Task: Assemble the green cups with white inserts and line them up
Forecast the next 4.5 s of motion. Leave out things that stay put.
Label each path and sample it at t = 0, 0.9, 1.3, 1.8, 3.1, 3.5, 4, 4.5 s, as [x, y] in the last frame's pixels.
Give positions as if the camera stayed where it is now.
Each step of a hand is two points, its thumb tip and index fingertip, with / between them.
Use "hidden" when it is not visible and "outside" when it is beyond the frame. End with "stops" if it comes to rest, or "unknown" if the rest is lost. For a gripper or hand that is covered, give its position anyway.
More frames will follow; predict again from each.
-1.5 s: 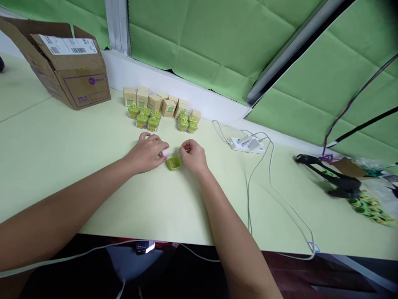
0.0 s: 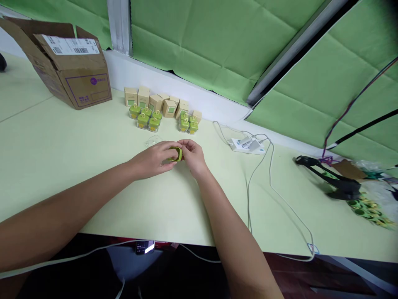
green cup lid: [177, 154] [167, 146] [168, 148] [165, 152] [172, 152] stops
left hand: [173, 162]/[176, 163] [166, 152]/[173, 139] [167, 153]/[175, 144] [165, 152]/[177, 147] [169, 154]/[182, 145] stops
right hand: [178, 145]/[177, 144] [173, 146]/[172, 143] [173, 149]/[171, 147] [173, 151]/[167, 154] [168, 147]/[171, 147] [168, 147]/[171, 150] [168, 146]/[171, 149] [166, 150]/[170, 151]

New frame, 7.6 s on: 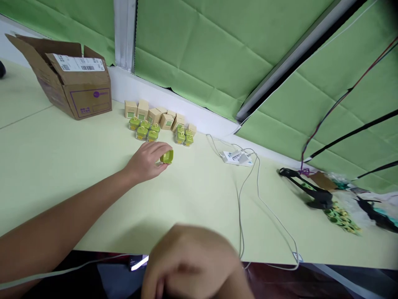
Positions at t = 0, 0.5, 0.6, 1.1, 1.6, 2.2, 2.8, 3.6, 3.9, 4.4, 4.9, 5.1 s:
green cup lid: [167, 157] [160, 149] [161, 149] [163, 153] [163, 155] [162, 157] [161, 159] [161, 157] [165, 154] [167, 151] stops
white insert: hidden [163, 163] [168, 161] [176, 157] [174, 155] [170, 156] [169, 158] [169, 157] [172, 156] stops
left hand: [165, 160]/[171, 152] [163, 153]/[165, 142] [163, 154]/[165, 143] [165, 158]/[168, 147] [165, 159]/[169, 149] [165, 159]/[171, 150] [165, 160]/[170, 150] [166, 162]/[168, 153] [172, 163]/[168, 147] [170, 153]/[170, 153] stops
right hand: [163, 237]/[151, 248] [162, 167]/[163, 158] [165, 163]/[165, 156] [175, 154]/[174, 153] [175, 156]/[175, 151] [171, 157]/[170, 152] [167, 159]/[167, 153] [169, 158]/[171, 156] [173, 154]/[175, 153] [173, 156]/[175, 153] stops

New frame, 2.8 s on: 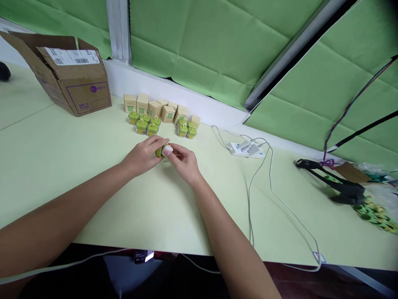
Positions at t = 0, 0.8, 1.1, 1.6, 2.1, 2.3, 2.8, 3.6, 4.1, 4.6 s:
green cup lid: [160, 152] [160, 150] [163, 147] [165, 142] [165, 142] [165, 141] [166, 142] [162, 140] [161, 139] [165, 143]
left hand: [164, 153]/[169, 142] [165, 154]/[167, 145] [170, 155]/[167, 139] [167, 144]/[168, 145] [167, 144]/[169, 144] [166, 144]/[169, 145] [166, 145]/[170, 144] [164, 141]/[165, 143] stops
right hand: [165, 151]/[166, 145] [166, 150]/[170, 148] [171, 146]/[174, 145] [170, 147]/[173, 145] [168, 148]/[172, 144] [168, 148]/[171, 144] [168, 147]/[175, 144] [170, 148]/[174, 141] [174, 147]/[178, 141] [163, 156]/[167, 139]

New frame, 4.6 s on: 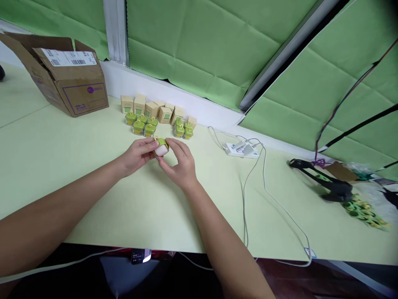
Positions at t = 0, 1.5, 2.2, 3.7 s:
green cup lid: [162, 143] [152, 139] [160, 151] [161, 155]
white insert: [161, 150] [153, 146] hidden hidden
clear plastic cup: hidden [153, 154] [160, 158] [161, 161]
small yellow loop handle: hidden [149, 134] [161, 148] hidden
left hand: [160, 143]/[162, 148] [158, 142]/[152, 134] [164, 157]/[164, 145] [164, 157]/[163, 151]
right hand: [160, 156]/[163, 139] [159, 159]/[163, 148] [154, 163]/[159, 153] [160, 160]/[162, 150]

